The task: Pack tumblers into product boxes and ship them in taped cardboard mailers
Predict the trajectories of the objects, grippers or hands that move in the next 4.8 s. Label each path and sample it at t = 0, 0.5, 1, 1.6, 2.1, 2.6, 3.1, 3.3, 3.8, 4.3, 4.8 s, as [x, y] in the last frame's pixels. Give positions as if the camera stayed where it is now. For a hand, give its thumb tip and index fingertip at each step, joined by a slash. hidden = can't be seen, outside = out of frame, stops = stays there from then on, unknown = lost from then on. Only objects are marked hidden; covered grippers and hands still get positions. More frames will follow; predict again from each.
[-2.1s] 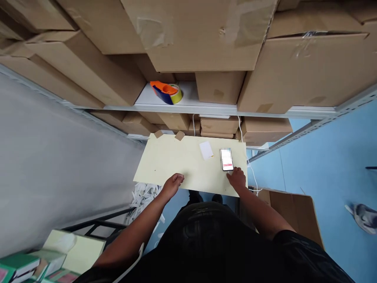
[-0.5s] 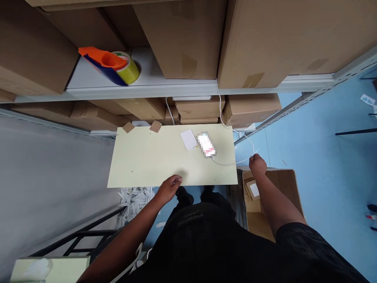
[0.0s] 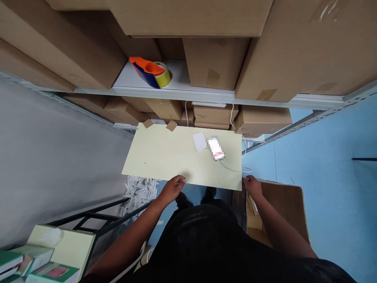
left hand: [186, 180]/[186, 182] [168, 197]/[169, 197] [161, 210]/[163, 209] [128, 239]/[134, 233] [76, 282]/[89, 270] outside outside outside outside outside outside
right hand: [247, 180]/[247, 178] [214, 162]/[225, 151] [214, 155]/[225, 151] [203, 194]/[212, 184] [147, 213]/[155, 198] [89, 222]/[98, 211] [39, 277]/[51, 261] outside [40, 280]/[53, 266] [44, 263]/[56, 254] outside

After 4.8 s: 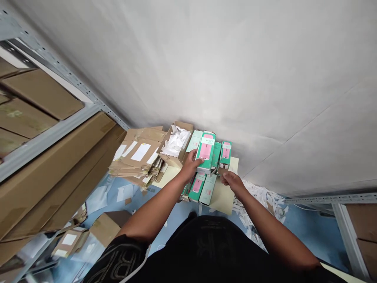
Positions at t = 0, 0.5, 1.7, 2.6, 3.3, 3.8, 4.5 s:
green and pink product box: [206, 151] [209, 182] outside outside outside outside outside
left hand: [202, 159]/[201, 149] [199, 191]/[205, 176] outside outside outside outside outside
right hand: [223, 173]/[221, 175] [216, 184]/[217, 179] outside outside outside outside outside

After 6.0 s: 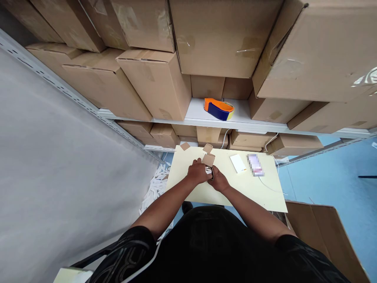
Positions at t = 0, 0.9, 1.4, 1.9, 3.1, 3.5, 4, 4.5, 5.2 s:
light blue tumbler: [208, 170] [201, 164] [211, 179] [220, 176] [193, 195] [196, 192] [198, 189] [200, 202] [234, 184]
left hand: [211, 176]/[206, 172] [187, 157]/[188, 158] [192, 164]/[199, 159] [223, 179]/[215, 166] [192, 198]/[192, 176] [194, 195]/[194, 176] [199, 196]/[198, 178] [204, 203]/[205, 185] [205, 176]/[203, 168]
right hand: [209, 180]/[210, 168] [205, 182]/[211, 163] [226, 174]/[214, 178] [236, 190]/[226, 176] [192, 217]/[203, 199] [195, 212]/[206, 192] [193, 208]/[205, 192] [201, 194]/[209, 168] [236, 177]/[242, 165]

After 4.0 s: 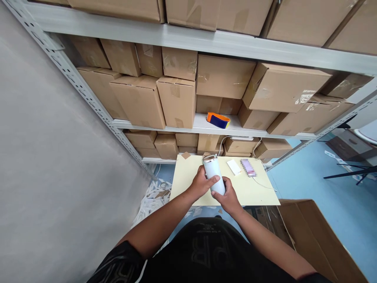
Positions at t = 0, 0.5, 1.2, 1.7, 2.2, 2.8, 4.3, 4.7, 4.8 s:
light blue tumbler: [214, 175] [218, 184] [239, 174] [245, 173] [244, 170] [222, 156] hidden hidden hidden
left hand: [218, 176]/[212, 167] [221, 184]/[219, 173] [211, 175]/[208, 170] [209, 155]/[203, 160] [204, 155]/[203, 160] [209, 168]/[208, 171] [216, 173]/[217, 162] [215, 174]/[216, 172] [214, 173]/[216, 172]
right hand: [212, 191]/[218, 180] [220, 174]/[221, 158] [239, 167]/[242, 160] [243, 169]/[244, 161] [243, 165]/[242, 158] [225, 153]/[229, 146] [222, 175]/[221, 169] stops

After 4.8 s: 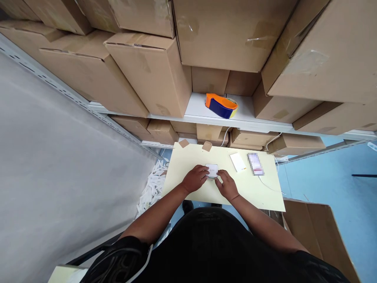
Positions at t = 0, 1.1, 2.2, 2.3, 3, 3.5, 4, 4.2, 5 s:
green and pink product box: [212, 171] [211, 173] [186, 149] stops
orange and blue tape dispenser: [221, 106] [221, 106] [221, 106] [221, 106] [229, 124] [227, 178] stops
left hand: [207, 176]/[210, 174] [206, 180]/[208, 173] [182, 156]/[182, 147] [180, 157]/[179, 150] [173, 170]/[175, 170] [186, 180]/[186, 179] [200, 191]/[199, 190] [196, 193]/[196, 191] [160, 240]/[161, 236]
right hand: [216, 178]/[215, 174] [218, 179]/[218, 172] [186, 157]/[188, 147] [193, 152]/[194, 145] [229, 136]/[235, 133] [228, 184]/[228, 184] [237, 195]/[236, 189] [239, 205]/[238, 200] [200, 198]/[199, 195]

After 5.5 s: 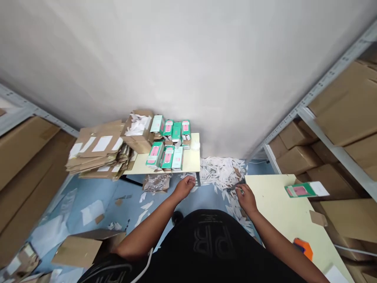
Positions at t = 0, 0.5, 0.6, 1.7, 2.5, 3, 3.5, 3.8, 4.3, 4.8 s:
brown cardboard mailer with white labels: [99, 141] [99, 141] [99, 141] [100, 145] [83, 134] [151, 154] [242, 188] [269, 198] [296, 205] [294, 213]
left hand: [196, 182]/[195, 181] [149, 176]/[151, 174] [145, 171]/[147, 170] [86, 155]/[81, 153] [47, 144]/[53, 143] [96, 148]/[103, 144] [215, 180]/[223, 188] [249, 188]/[253, 197] [271, 188]/[293, 174] [280, 197]/[291, 192]
right hand: [237, 188]/[236, 187] [183, 170]/[185, 170] [176, 167]/[178, 168] [118, 153]/[123, 153] [112, 153]/[122, 150] [183, 158]/[188, 151] [270, 218]/[269, 205] [279, 218]/[283, 209] [309, 234]/[312, 226] [324, 242]/[314, 231]

